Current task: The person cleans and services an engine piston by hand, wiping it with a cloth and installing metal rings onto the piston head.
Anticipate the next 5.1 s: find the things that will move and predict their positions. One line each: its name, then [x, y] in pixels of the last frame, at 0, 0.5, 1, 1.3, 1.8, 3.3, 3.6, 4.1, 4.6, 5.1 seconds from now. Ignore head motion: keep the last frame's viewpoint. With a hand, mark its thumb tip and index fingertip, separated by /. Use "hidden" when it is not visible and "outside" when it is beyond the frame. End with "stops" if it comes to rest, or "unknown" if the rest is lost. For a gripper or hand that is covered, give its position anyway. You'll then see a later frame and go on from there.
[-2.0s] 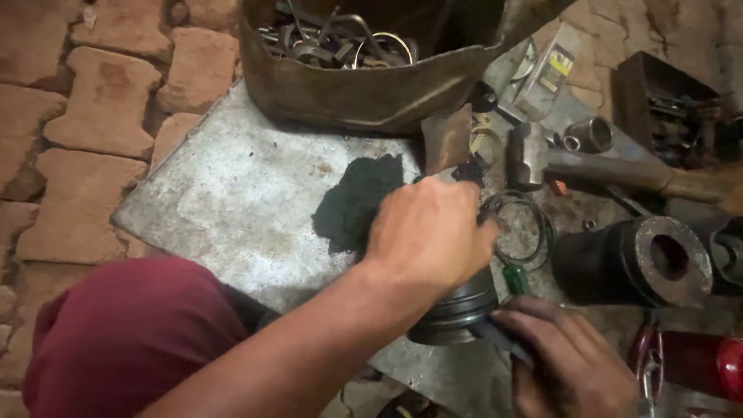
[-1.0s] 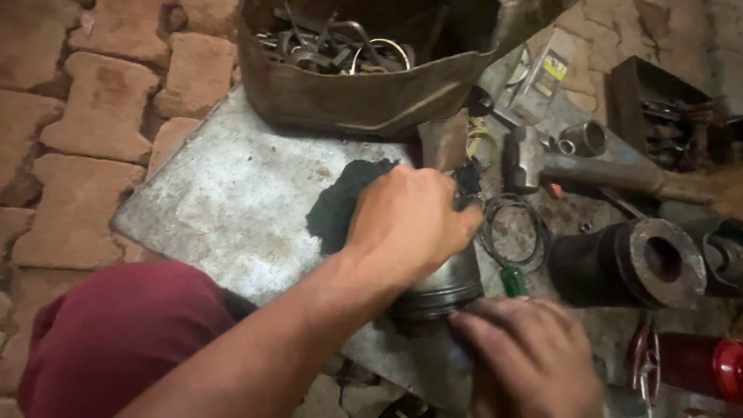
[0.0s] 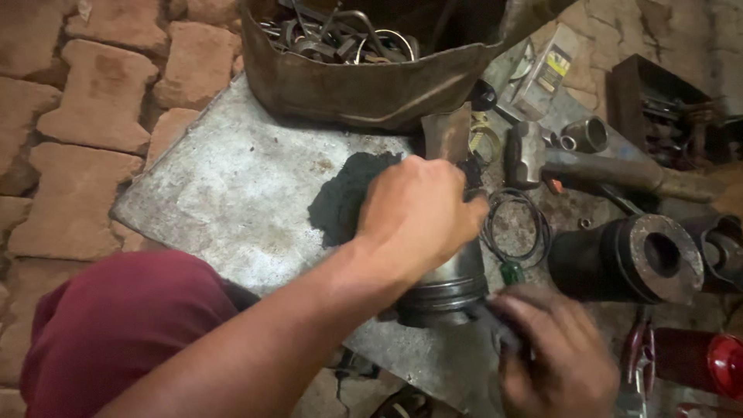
dark strip of emery cloth: [499, 327] [519, 313] [500, 323] [506, 325] [509, 317] [521, 313] [523, 312] [532, 328] [523, 323] [480, 342]
left hand: [481, 205]/[451, 211] [486, 205]/[456, 207] [485, 204]/[456, 209] [487, 201]/[455, 205] [495, 214]/[453, 210] [492, 206]/[464, 203] [492, 202]/[462, 198] [494, 206]/[468, 204] [494, 208]/[465, 211] [496, 206]/[467, 204]
right hand: [504, 322]/[499, 292] [524, 324]/[520, 287] [511, 323]/[504, 293] [514, 330]/[505, 301] [505, 324]/[526, 291] [516, 318]/[519, 302] [525, 311]/[532, 289] [503, 324]/[509, 274] [509, 323]/[510, 292] [494, 337]/[479, 309]

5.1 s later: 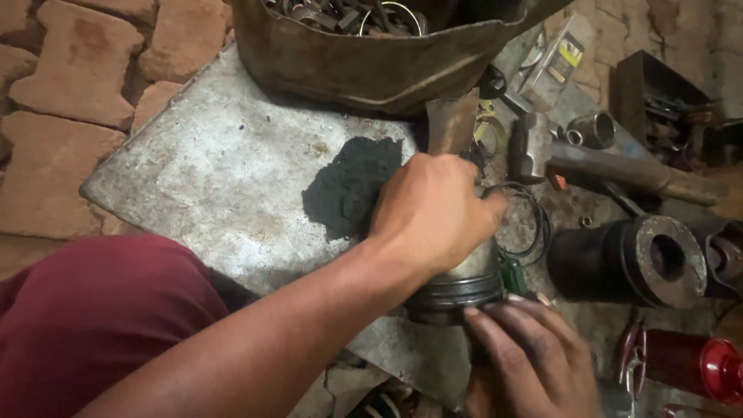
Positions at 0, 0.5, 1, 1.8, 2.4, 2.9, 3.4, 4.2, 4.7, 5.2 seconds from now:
shiny grooved metal piston: [456, 272] [457, 267] [457, 264] [458, 266] [461, 257] [458, 262] [484, 228] [458, 265] stops
dark strip of emery cloth: [478, 343] [522, 317] [521, 312] [531, 312] hidden hidden hidden [513, 328] [515, 316] [496, 330]
left hand: [503, 197]/[470, 194] [500, 192]/[468, 192] [501, 192]/[471, 188] [500, 193]/[468, 191] [504, 186]/[474, 184] [502, 185]/[466, 190] [526, 201]/[492, 222] [503, 188]/[476, 189] [497, 189]/[472, 189] [500, 188]/[477, 182]
right hand: [493, 337]/[480, 308] [517, 323]/[523, 288] [509, 308]/[519, 292] [520, 307]/[529, 286] [473, 357]/[469, 316] [554, 315]/[556, 289] [498, 297]/[497, 286] [525, 340]/[512, 310] [516, 324]/[525, 303] [481, 314]/[496, 311]

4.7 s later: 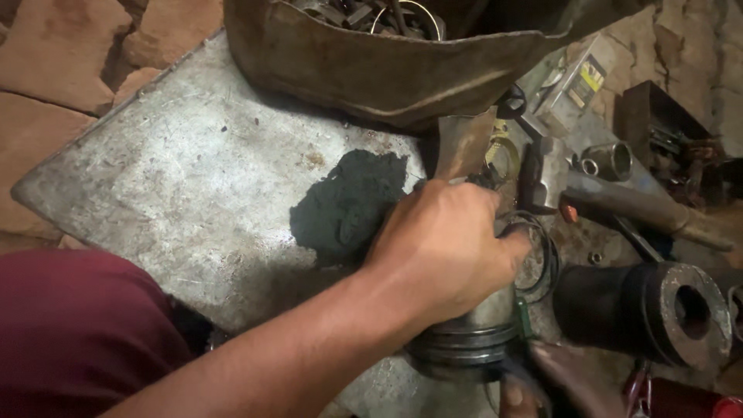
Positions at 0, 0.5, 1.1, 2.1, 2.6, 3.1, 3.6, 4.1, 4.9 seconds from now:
dark strip of emery cloth: [522, 372] [506, 398] [536, 385] [556, 356] [492, 398] [540, 390] [547, 383] [543, 371] [522, 385]
right hand: [523, 381]/[534, 358] [487, 374]/[507, 375] [513, 369]/[537, 350] [542, 345]/[542, 339] [476, 367]/[496, 361] [541, 405]/[535, 349] [531, 372]/[539, 356] [532, 361]/[533, 354] [512, 375]/[519, 367]

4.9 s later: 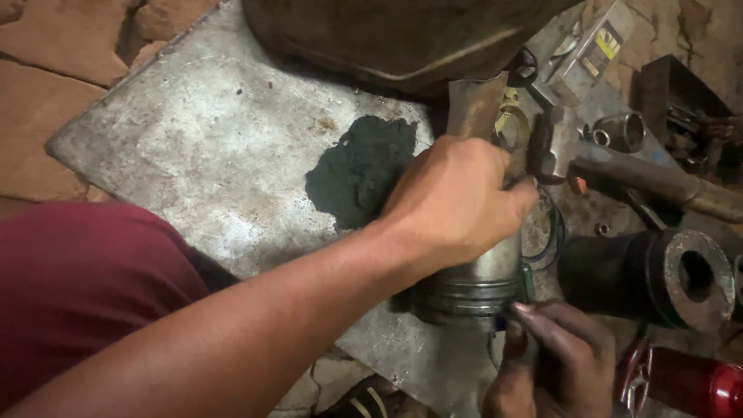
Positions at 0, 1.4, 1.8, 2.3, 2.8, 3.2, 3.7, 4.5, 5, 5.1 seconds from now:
dark strip of emery cloth: [526, 337] [491, 340] [544, 323] [519, 336] [546, 329] [541, 328] [537, 317] [510, 335] [516, 332] [496, 337]
left hand: [533, 189]/[504, 190] [528, 179]/[497, 178] [530, 178]/[501, 175] [529, 188]/[502, 193] [530, 187]/[503, 187] [527, 184]/[496, 187] [526, 184]/[496, 187] [528, 180]/[507, 182] [528, 183]/[500, 185] [530, 181]/[501, 182]
right hand: [516, 328]/[524, 319] [489, 318]/[503, 305] [528, 317]/[538, 309] [483, 325]/[487, 279] [533, 300]/[552, 289] [535, 333]/[547, 327] [538, 301]/[549, 287] [487, 351]/[492, 300] [485, 315]/[497, 284] [479, 348]/[494, 306]

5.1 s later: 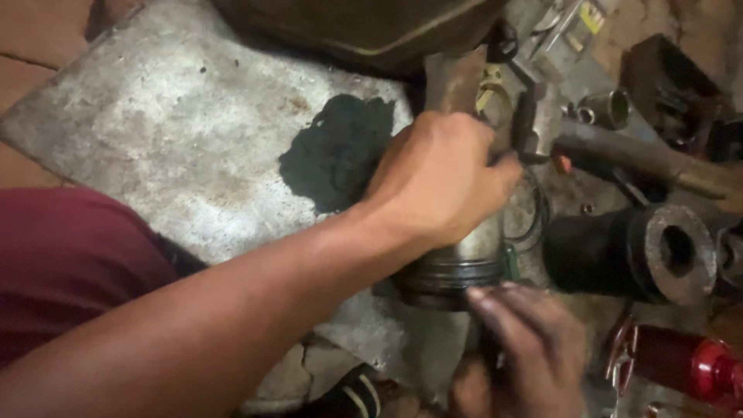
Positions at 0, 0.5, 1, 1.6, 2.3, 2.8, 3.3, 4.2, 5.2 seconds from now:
shiny grooved metal piston: [456, 246] [457, 250] [463, 247] [456, 249] [451, 236] [449, 235] [458, 238] [438, 248] [439, 241]
dark strip of emery cloth: [483, 330] [445, 337] [490, 331] [523, 318] [533, 322] [529, 324] [518, 337] [520, 317] [491, 341]
left hand: [515, 166]/[487, 169] [519, 164]/[487, 165] [517, 165]/[484, 171] [513, 162]/[486, 165] [512, 154]/[495, 152] [503, 161]/[479, 164] [505, 156]/[485, 168] [496, 154]/[445, 175] [490, 151]/[454, 178]
right hand: [466, 341]/[480, 298] [470, 332]/[456, 300] [474, 343]/[474, 297] [516, 313]/[526, 297] [522, 331]/[530, 297] [513, 317]/[520, 294] [508, 339]/[519, 300] [514, 320]/[516, 289] [493, 361]/[494, 310]

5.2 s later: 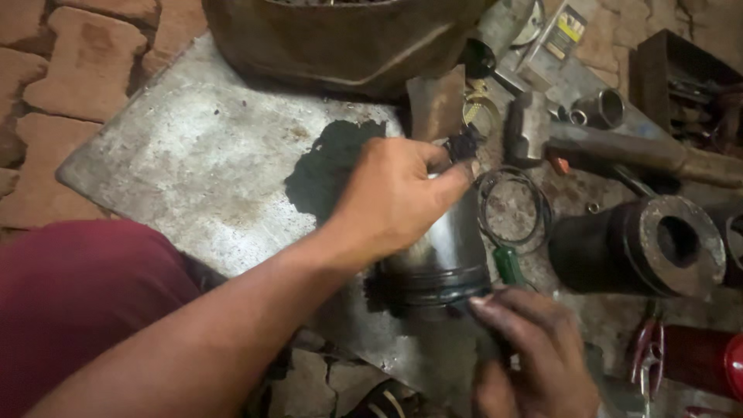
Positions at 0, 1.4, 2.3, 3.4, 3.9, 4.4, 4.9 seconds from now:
shiny grooved metal piston: [435, 246] [444, 244] [449, 250] [448, 254] [447, 254] [451, 253] [449, 245]
dark strip of emery cloth: [488, 332] [475, 335] [515, 321] [517, 324] [468, 340] [533, 316] hidden
left hand: [470, 167]/[446, 192] [474, 165]/[445, 188] [475, 171]/[452, 188] [478, 175]/[458, 190] [485, 172]/[459, 185] [481, 174]/[463, 184] [483, 166]/[460, 184]
right hand: [492, 351]/[487, 304] [483, 351]/[479, 316] [503, 327]/[499, 276] [506, 345]/[517, 301] [468, 363]/[461, 314] [540, 331]/[549, 289] [399, 349]/[390, 306]

